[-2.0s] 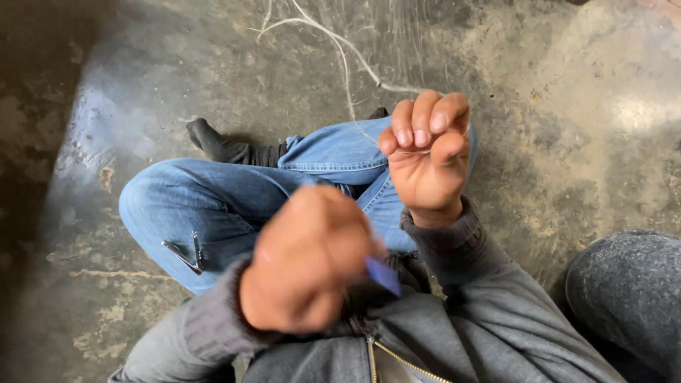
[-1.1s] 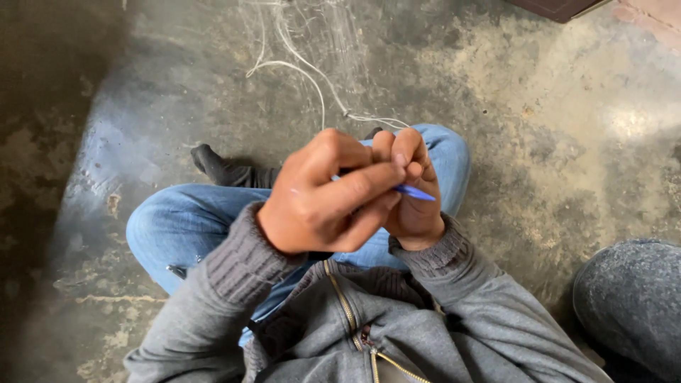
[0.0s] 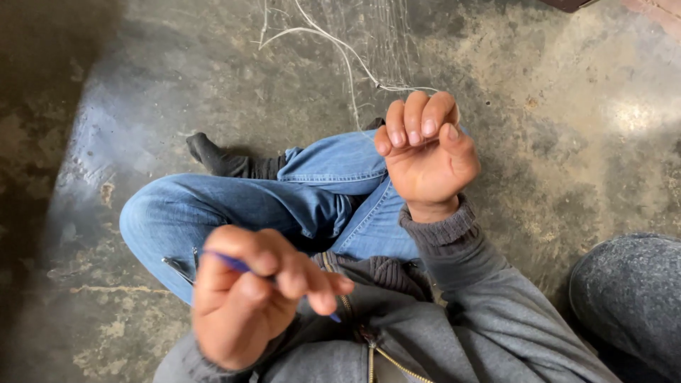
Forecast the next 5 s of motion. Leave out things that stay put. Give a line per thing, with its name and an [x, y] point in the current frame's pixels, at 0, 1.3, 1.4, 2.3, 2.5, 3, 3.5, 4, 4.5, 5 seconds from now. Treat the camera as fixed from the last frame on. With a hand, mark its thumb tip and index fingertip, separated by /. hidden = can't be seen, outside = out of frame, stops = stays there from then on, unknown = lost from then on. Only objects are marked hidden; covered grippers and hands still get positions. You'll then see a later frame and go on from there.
blue plastic netting needle: [239, 266] [317, 176] [308, 172] [288, 161] [200, 176] [347, 183] [391, 182] [367, 319] [355, 262] [360, 172]
white cord with fine fishing net: [431, 90] [410, 90] [435, 83] [414, 98] [416, 102] [435, 124] [439, 127] [424, 119] [437, 115] [423, 117]
left hand: [260, 284]/[265, 271] [317, 184]/[326, 184] [311, 181]/[316, 181] [293, 171]/[299, 168] [194, 173]/[193, 169] [339, 186]/[330, 183] [376, 190]/[380, 172] [374, 290]/[355, 275] [332, 259]/[364, 229] [348, 176]/[347, 170]
right hand: [442, 131]/[431, 136] [455, 108]/[425, 80] [447, 111]/[410, 94] [428, 143]/[430, 99] [431, 146]/[429, 109] [440, 173]/[441, 135] [437, 172]/[432, 133] [404, 158]/[385, 141] [386, 145]/[405, 132] [401, 150]/[403, 136]

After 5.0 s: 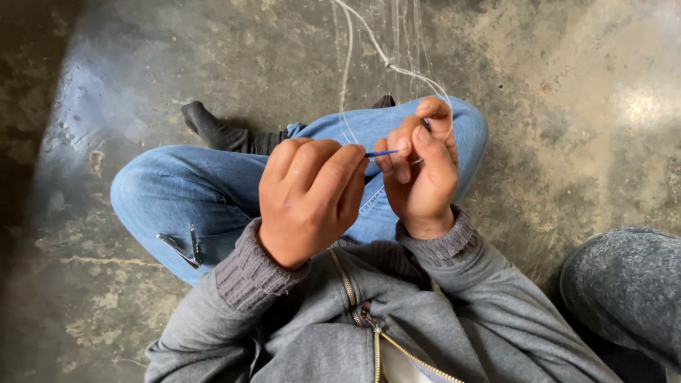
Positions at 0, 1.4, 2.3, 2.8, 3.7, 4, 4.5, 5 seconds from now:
blue plastic netting needle: [375, 154] [356, 349] [433, 230] outside [356, 185] [350, 184] [343, 189] [286, 168]
white cord with fine fishing net: [445, 96] [442, 117] [452, 147] [452, 130] [485, 113] [488, 108] [490, 110] [500, 136]
left hand: [362, 158]/[361, 151] [355, 357]/[370, 312] [411, 227]/[415, 204] outside [345, 186]/[347, 177] [341, 183]/[341, 174] [331, 187]/[335, 180] [285, 173]/[295, 165]
right hand: [418, 131]/[421, 116] [449, 188]/[446, 128] [466, 200]/[426, 158] [371, 176]/[407, 137] [479, 139]/[471, 88] [512, 117]/[440, 76] [515, 118]/[436, 72] [520, 151]/[426, 88]

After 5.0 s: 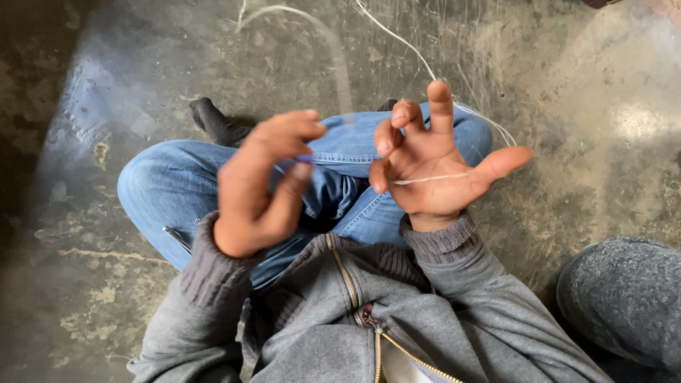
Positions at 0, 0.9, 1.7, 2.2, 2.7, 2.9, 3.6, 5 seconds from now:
blue plastic netting needle: [301, 160] [198, 116] [439, 186] [481, 295] [395, 146] [399, 185] [365, 143] [410, 246]
white cord with fine fishing net: [509, 137] [559, 122] [504, 143] [510, 124] [522, 169] [518, 165] [517, 161] [496, 134]
left hand: [301, 164]/[310, 157] [188, 134]/[196, 147] [416, 159]/[433, 151] [458, 296]/[476, 286] [377, 142]/[375, 139] [384, 174]/[377, 175] [351, 140]/[338, 149] [398, 252]/[418, 232]
right hand: [527, 153]/[438, 88] [576, 147]/[453, 175] [526, 164]/[425, 167] [542, 136]/[437, 161] [548, 185]/[461, 194] [546, 181]/[462, 195] [545, 177]/[455, 202] [521, 142]/[446, 126]

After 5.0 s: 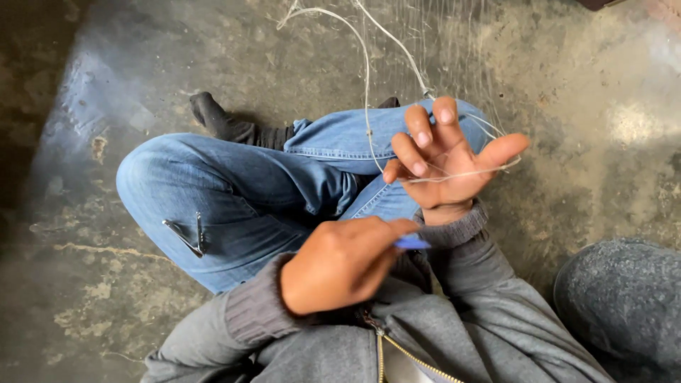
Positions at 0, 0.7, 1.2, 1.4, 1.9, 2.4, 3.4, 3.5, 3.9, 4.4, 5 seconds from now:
blue plastic netting needle: [409, 243] [419, 201] [419, 220] [424, 275] [443, 287] [444, 287] [381, 141] [380, 130] [441, 200] [338, 188] [435, 252]
white cord with fine fishing net: [495, 132] [486, 116] [504, 80] [500, 83] [479, 99] [480, 100] [488, 103] [490, 106] [483, 112] [470, 100] [468, 102]
left hand: [397, 249]/[417, 229] [400, 179]/[407, 166] [394, 196]/[410, 182] [413, 237]/[432, 228] [434, 255]/[438, 246] [435, 258]/[435, 251] [352, 137]/[367, 134] [360, 128]/[364, 125] [408, 215]/[442, 166] [348, 197]/[336, 157] [421, 229]/[424, 222]
right hand: [519, 140]/[446, 124] [496, 165]/[472, 121] [484, 129]/[506, 90] [478, 130]/[490, 96] [457, 155]/[459, 135] [447, 155]/[456, 141] [483, 138]/[461, 133] [486, 141]/[462, 138] [466, 161]/[454, 159] [445, 142]/[434, 136] [471, 145]/[449, 149]

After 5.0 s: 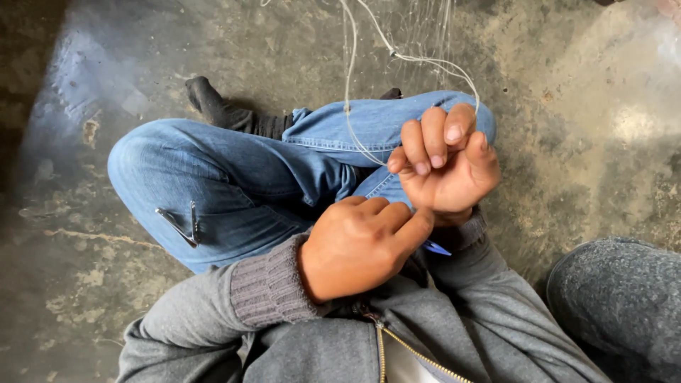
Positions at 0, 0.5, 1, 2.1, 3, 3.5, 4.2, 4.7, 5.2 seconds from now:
blue plastic netting needle: [434, 248] [472, 287] [465, 274] [471, 271] [355, 135] [76, 192] [241, 312] [365, 125] [397, 128]
white cord with fine fishing net: [476, 95] [459, 92] [467, 98] [434, 92] [427, 91] [415, 78] [410, 66] [430, 79] [429, 88]
left hand: [421, 224]/[424, 217] [464, 253]/[479, 237] [446, 241]/[456, 236] [454, 254]/[444, 249] [336, 138]/[335, 129] [262, 178]/[279, 167] [231, 239]/[262, 203] [353, 120]/[344, 113] [374, 135]/[384, 116]
right hand: [477, 139]/[454, 142] [417, 139]/[423, 121] [435, 146]/[438, 135] [402, 144]/[393, 126] [411, 111]/[391, 145] [388, 108]/[366, 115] [401, 83]/[379, 103] [421, 99]/[409, 133] [422, 108]/[415, 147]

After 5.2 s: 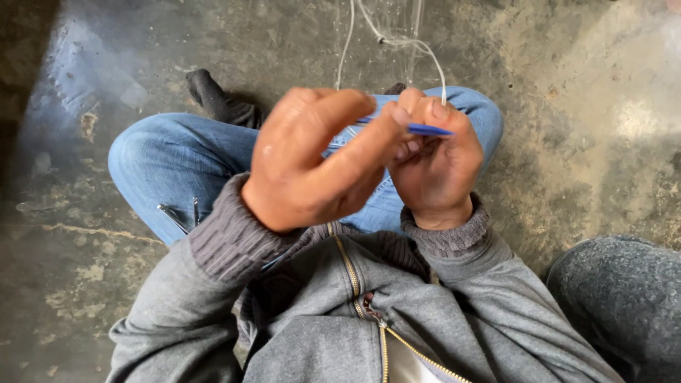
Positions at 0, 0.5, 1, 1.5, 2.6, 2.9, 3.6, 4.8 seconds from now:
blue plastic netting needle: [413, 128] [63, 235] [287, 295] [398, 235] [269, 162] [269, 226] [359, 132] [392, 148]
white cord with fine fishing net: [443, 85] [436, 63] [425, 82] [466, 101] [441, 83] [456, 59] [483, 73] [509, 113]
left hand: [388, 135]/[400, 116] [234, 232]/[236, 200] [288, 272]/[311, 252] [389, 234]/[394, 210] [269, 179]/[271, 162] [307, 208]/[331, 209] [356, 153]/[357, 122] [376, 155]/[363, 158]
right hand: [436, 107]/[426, 146] [421, 91]/[395, 112] [386, 141]/[389, 139] [433, 191]/[421, 139] [431, 116]/[393, 102] [453, 82]/[411, 87] [487, 120]/[474, 79] [476, 170]/[462, 121]

